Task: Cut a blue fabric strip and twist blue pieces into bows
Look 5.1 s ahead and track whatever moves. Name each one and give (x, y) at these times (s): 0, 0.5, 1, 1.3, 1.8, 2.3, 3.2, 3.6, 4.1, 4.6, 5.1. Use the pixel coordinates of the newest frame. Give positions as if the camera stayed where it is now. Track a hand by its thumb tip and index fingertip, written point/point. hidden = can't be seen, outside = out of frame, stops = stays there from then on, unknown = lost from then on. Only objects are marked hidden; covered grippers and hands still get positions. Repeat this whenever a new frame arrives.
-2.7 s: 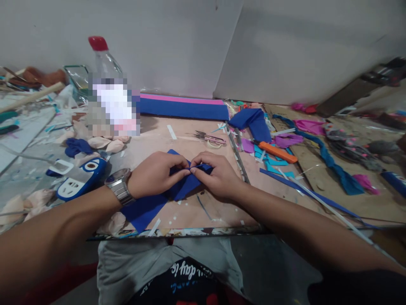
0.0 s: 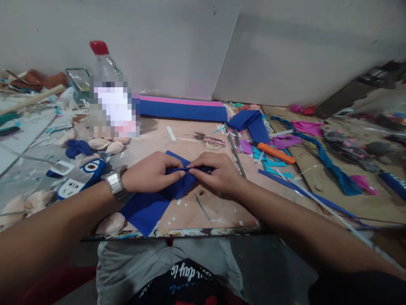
royal blue fabric strip: (164, 193) (164, 193) (164, 192) (163, 194) (165, 192) (164, 184) (163, 188) (164, 194) stops
left hand: (185, 173)/(180, 180) (173, 172)/(181, 179) (172, 170)/(175, 176) (184, 173)/(184, 173) (186, 167)/(177, 177) (175, 153)/(170, 162) (179, 162)/(180, 162) (186, 173)/(182, 177) (183, 175)/(180, 182) (186, 174)/(181, 182) (185, 173)/(178, 179)
right hand: (190, 170)/(186, 170) (191, 167)/(185, 167) (193, 167)/(185, 169) (193, 167)/(187, 167) (192, 165)/(191, 166) (196, 157)/(197, 159) (192, 163)/(192, 164) (188, 171)/(187, 171) (189, 172)/(183, 172) stops

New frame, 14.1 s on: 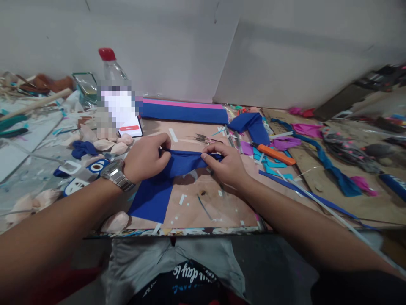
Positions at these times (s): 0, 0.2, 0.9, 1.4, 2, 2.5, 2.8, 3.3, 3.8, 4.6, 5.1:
royal blue fabric strip: (164, 178) (165, 178) (164, 173) (165, 181) (165, 180) (164, 177) (164, 177) (165, 178) (164, 177) (163, 191) (163, 193)
left hand: (166, 152)/(168, 150) (167, 152)/(168, 150) (165, 147)/(167, 143) (176, 164)/(182, 163) (167, 159)/(172, 165) (163, 154)/(168, 159) (167, 156)/(172, 157) (175, 155)/(174, 160) (168, 154)/(168, 160) (188, 171)/(182, 177) (190, 174)/(183, 181)
right hand: (203, 153)/(203, 156) (203, 154)/(202, 156) (206, 150)/(206, 153) (200, 159)/(200, 161) (201, 158)/(200, 160) (205, 152)/(205, 154) (206, 152)/(205, 153) (206, 152)/(205, 153) (206, 152)/(205, 153) (195, 166)/(195, 168) (192, 172)/(191, 173)

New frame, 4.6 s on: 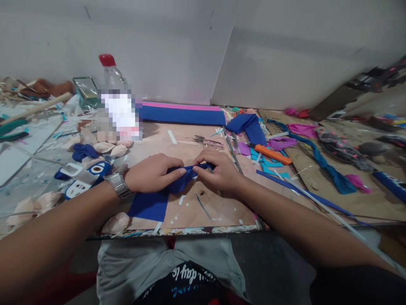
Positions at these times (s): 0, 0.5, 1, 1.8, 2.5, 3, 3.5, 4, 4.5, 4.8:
right hand: (194, 167)/(194, 169) (190, 172)/(190, 173) (189, 172)/(188, 172) (190, 173)/(187, 174) (190, 172)/(188, 173) (189, 175)/(187, 175) (190, 173)/(188, 173) (190, 171)/(189, 172) stops

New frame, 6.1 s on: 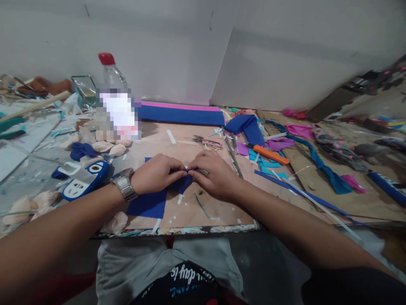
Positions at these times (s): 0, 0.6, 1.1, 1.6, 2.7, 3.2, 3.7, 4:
left hand: (188, 173)/(183, 178) (177, 175)/(184, 181) (187, 170)/(180, 181) (187, 172)/(183, 179) (186, 175)/(183, 177) (184, 173)/(181, 180) (188, 175)/(182, 182) (184, 177)/(183, 185)

